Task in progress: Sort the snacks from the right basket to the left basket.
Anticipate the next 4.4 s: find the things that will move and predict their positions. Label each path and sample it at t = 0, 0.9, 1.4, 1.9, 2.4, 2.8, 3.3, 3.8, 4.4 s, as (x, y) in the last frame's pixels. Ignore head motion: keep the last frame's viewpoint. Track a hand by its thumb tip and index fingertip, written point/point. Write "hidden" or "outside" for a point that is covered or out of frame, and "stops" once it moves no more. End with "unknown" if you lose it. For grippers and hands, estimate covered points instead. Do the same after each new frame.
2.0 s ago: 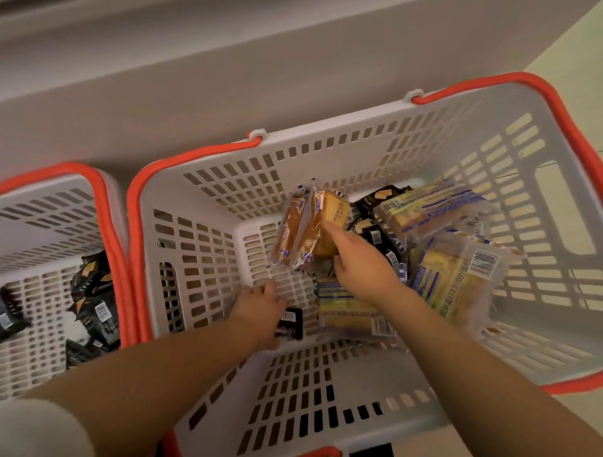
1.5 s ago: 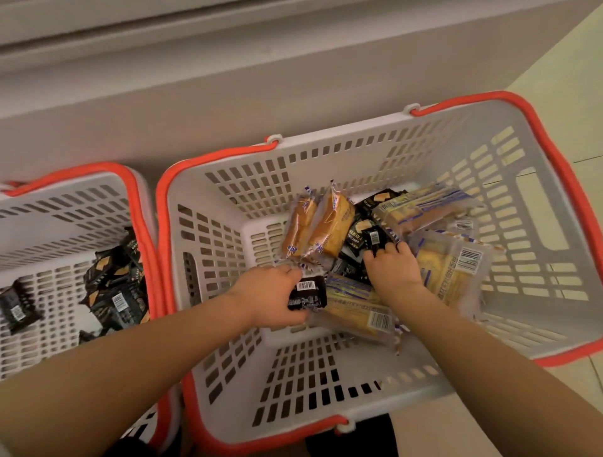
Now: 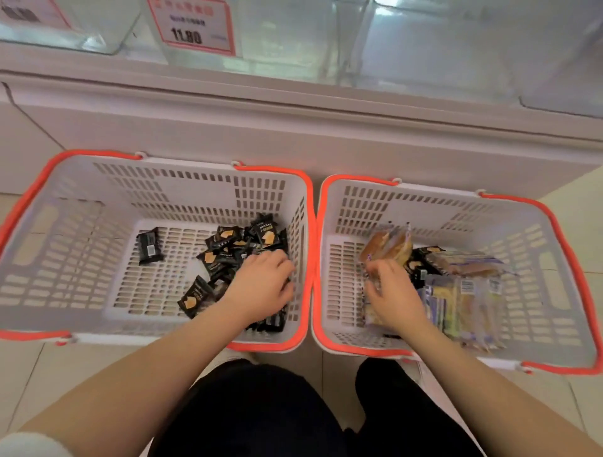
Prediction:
black snack packet: hidden hidden hidden hidden hidden hidden (403, 326) (416, 324) (393, 323)
small bunch of black snack packets: hidden hidden hidden hidden hidden hidden (430, 295) (440, 303) (422, 302)
wrapped bread slice: (410, 307) (402, 300) (365, 266) (359, 257) stops
wrapped bread slice: (440, 306) (440, 306) (438, 306) (410, 313) (350, 297) (354, 290) stops
wrapped bread slice: hidden (478, 302) (478, 302) (478, 302) (461, 305) (428, 287) (369, 307) (367, 299) (367, 299)
left hand: (295, 281)/(291, 267) (399, 313)/(395, 289) (355, 269)/(365, 252) (408, 297)/(428, 269) (354, 268)/(355, 257) (419, 289)/(402, 256) (369, 283)/(387, 261) (418, 322)/(407, 294) (390, 322)/(394, 309)
right hand: (369, 279)/(366, 267) (393, 298)/(402, 308) (452, 289)/(456, 275) (415, 304)/(416, 293) (467, 298)/(487, 291) (425, 299)/(426, 291) (431, 323)/(417, 303) (439, 311)/(448, 300) (415, 308)/(423, 293)

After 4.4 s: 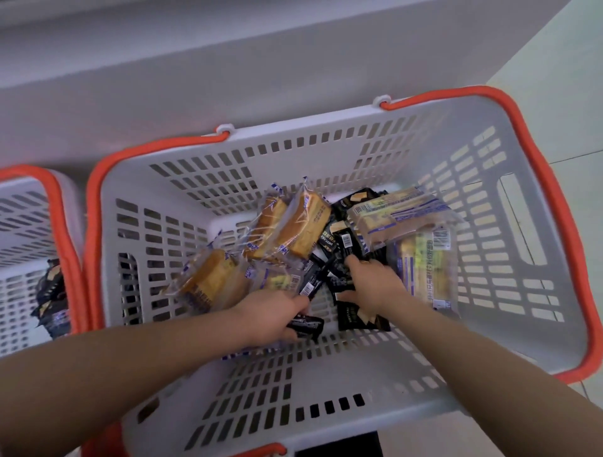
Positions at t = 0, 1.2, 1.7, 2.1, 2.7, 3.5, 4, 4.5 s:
black snack packet: (305, 326) (241, 284) outside outside hidden hidden hidden hidden
small bunch of black snack packets: (345, 278) (324, 315) (2, 312) outside hidden hidden hidden hidden
handful of black snack packets: hidden hidden hidden hidden (351, 210) (351, 210) (346, 215) (355, 222)
wrapped bread slice: (400, 216) (400, 216) (400, 216) (400, 216) (387, 221) (316, 294) (293, 315) (293, 315)
left hand: (297, 330)/(305, 305) (246, 292)/(252, 263) outside outside (269, 290)/(272, 279) (326, 278)/(324, 253) (326, 273)/(314, 256) (337, 238)/(362, 213)
right hand: (334, 292)/(347, 262) (309, 330)/(316, 294) outside outside (387, 263)/(390, 247) (334, 274)/(338, 267) (375, 214)/(362, 191) (367, 222)/(368, 199)

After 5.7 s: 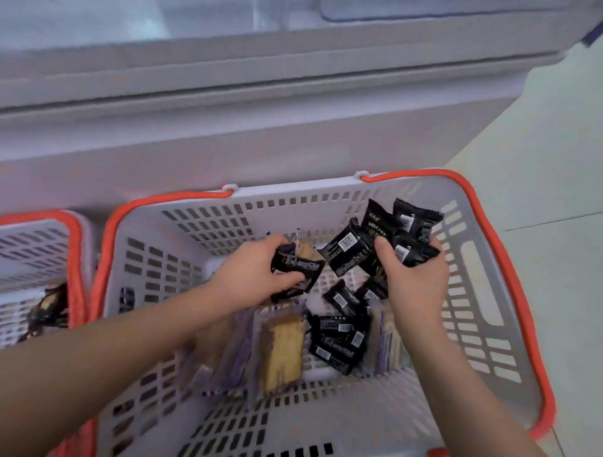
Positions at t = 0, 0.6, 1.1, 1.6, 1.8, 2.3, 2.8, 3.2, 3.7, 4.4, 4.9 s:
black snack packet: (297, 270) outside (3, 402) hidden hidden hidden hidden hidden hidden hidden hidden
handful of black snack packets: (391, 236) (78, 251) (76, 318) hidden hidden hidden hidden hidden hidden hidden hidden
small bunch of black snack packets: (337, 344) (337, 344) (337, 344) (337, 344) (337, 344) (339, 343) (330, 338) (310, 309) (18, 333) outside hidden
handful of black snack packets: hidden (337, 301) (337, 301) (337, 301) (337, 301) (358, 295) (353, 302) (361, 284) (141, 305) (7, 376) hidden
wrapped bread slice: (388, 339) (388, 339) (388, 339) (379, 321) (375, 313) (390, 347) (371, 329) stops
left hand: (303, 272)/(292, 248) outside (12, 417)/(8, 367) (161, 369)/(188, 345) (272, 350)/(281, 333) (329, 341)/(329, 305) (324, 347)/(324, 316) (313, 314)/(310, 282) (3, 326)/(17, 309) outside (242, 340)/(254, 328)
right hand: (375, 237)/(398, 225) outside outside (310, 328)/(311, 329) (350, 342)/(338, 310) (376, 309)/(383, 305) (359, 319)/(368, 292) (358, 280)/(370, 264) (118, 292)/(133, 268) (60, 345)/(46, 343) (350, 314)/(344, 313)

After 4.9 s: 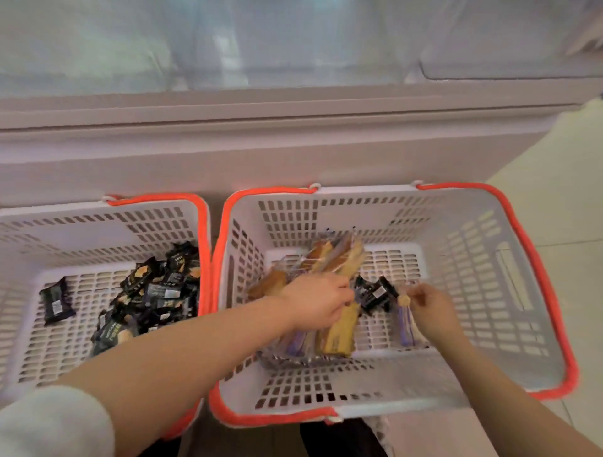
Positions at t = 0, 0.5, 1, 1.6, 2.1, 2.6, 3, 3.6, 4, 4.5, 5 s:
black snack packet: (380, 293) (384, 294) (434, 293) (365, 292) (348, 287) (329, 280) (306, 239) (134, 305) hidden hidden hidden
black snack packet: (363, 290) (376, 285) (389, 295) (354, 277) (347, 276) (338, 269) (318, 226) (117, 299) hidden hidden hidden
black snack packet: hidden hidden hidden hidden hidden (353, 306) (357, 264) (163, 294) hidden hidden hidden
wrapped bread slice: (339, 330) (339, 330) (339, 330) (339, 330) (339, 330) (339, 330) (339, 330) (339, 330) (343, 324) (348, 317) (367, 318)
wrapped bread slice: (407, 322) (407, 322) (407, 322) (407, 322) (407, 322) (407, 322) (407, 322) (407, 322) (407, 322) (416, 315) (412, 304)
left hand: (342, 299)/(346, 294) (362, 282)/(375, 268) (379, 295)/(376, 283) (360, 298)/(353, 271) (354, 299)/(346, 283) (337, 284)/(330, 262) (315, 243)/(305, 242) (137, 314)/(124, 289) (194, 302)/(195, 276) (335, 302)/(330, 304) (359, 310)/(343, 300)
right hand: (411, 300)/(405, 300) (390, 289)/(393, 288) (432, 287)/(438, 287) (369, 285)/(373, 285) (352, 272)/(347, 280) (353, 310)/(368, 314) (361, 258)/(371, 260) (174, 306)/(176, 292) (276, 289)/(271, 296) (397, 297)/(414, 309) (397, 299)/(423, 291)

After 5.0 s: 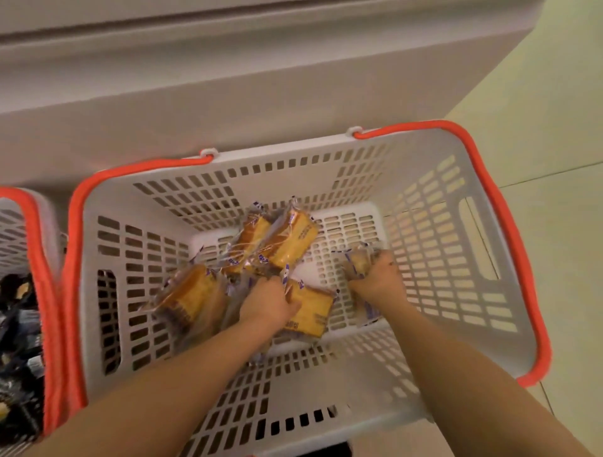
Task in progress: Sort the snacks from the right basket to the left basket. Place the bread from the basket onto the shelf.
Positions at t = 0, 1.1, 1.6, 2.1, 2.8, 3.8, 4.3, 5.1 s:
wrapped bread slice: (290, 238) (305, 228) (341, 269) (338, 266) (338, 266) hidden hidden hidden
wrapped bread slice: (248, 240) (257, 237) (287, 247) (289, 260) (289, 260) hidden hidden hidden
wrapped bread slice: (184, 294) (184, 294) (184, 294) (204, 293) (196, 239) (185, 260) stops
wrapped bread slice: (209, 316) (209, 316) (209, 316) (209, 316) (229, 352) hidden hidden hidden
wrapped bread slice: hidden (254, 314) (254, 314) (262, 339) hidden hidden hidden hidden
wrapped bread slice: (307, 309) (373, 292) (373, 292) (373, 292) (373, 292) hidden hidden hidden
wrapped bread slice: (363, 278) (401, 269) (401, 269) (401, 269) (401, 269) hidden hidden hidden
left hand: (299, 299)/(281, 288) (253, 256)/(237, 228) (284, 275)/(283, 242) (192, 281)/(188, 256) (177, 230)/(182, 221) outside outside outside
right hand: (346, 275)/(375, 259) (288, 258)/(266, 236) (353, 277)/(334, 256) (281, 309)/(258, 294) (258, 315)/(231, 305) (46, 396)/(81, 373) (27, 379)/(61, 382) outside

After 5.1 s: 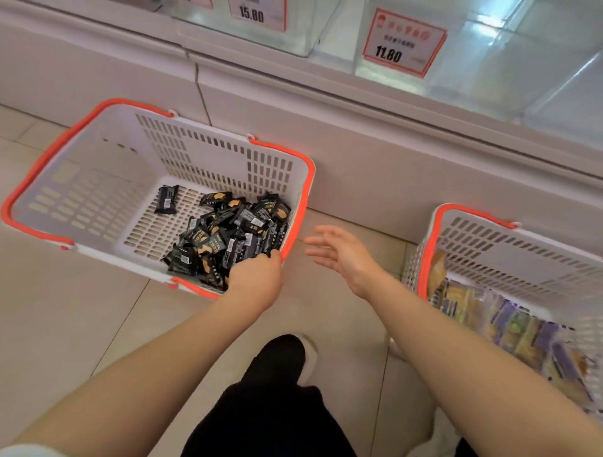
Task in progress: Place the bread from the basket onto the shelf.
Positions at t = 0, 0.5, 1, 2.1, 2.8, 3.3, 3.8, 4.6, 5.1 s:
white basket with orange handles: (518, 316) (518, 316) (535, 324) (466, 304) stops
clear plastic shelf bin: (570, 104) (570, 104) (570, 104) outside outside outside stops
wrapped bread slice: hidden (548, 321) (548, 321) (548, 321) (548, 321) (548, 321) (492, 312) outside outside
left hand: (275, 270)/(273, 255) (476, 319)/(471, 305) (487, 398)/(474, 388) outside outside (465, 279)/(452, 276) (431, 288)/(425, 295) outside outside
right hand: (323, 235)/(313, 231) (521, 333)/(503, 325) (579, 434)/(552, 404) outside outside (523, 320)/(519, 322) (470, 325)/(473, 332) outside outside

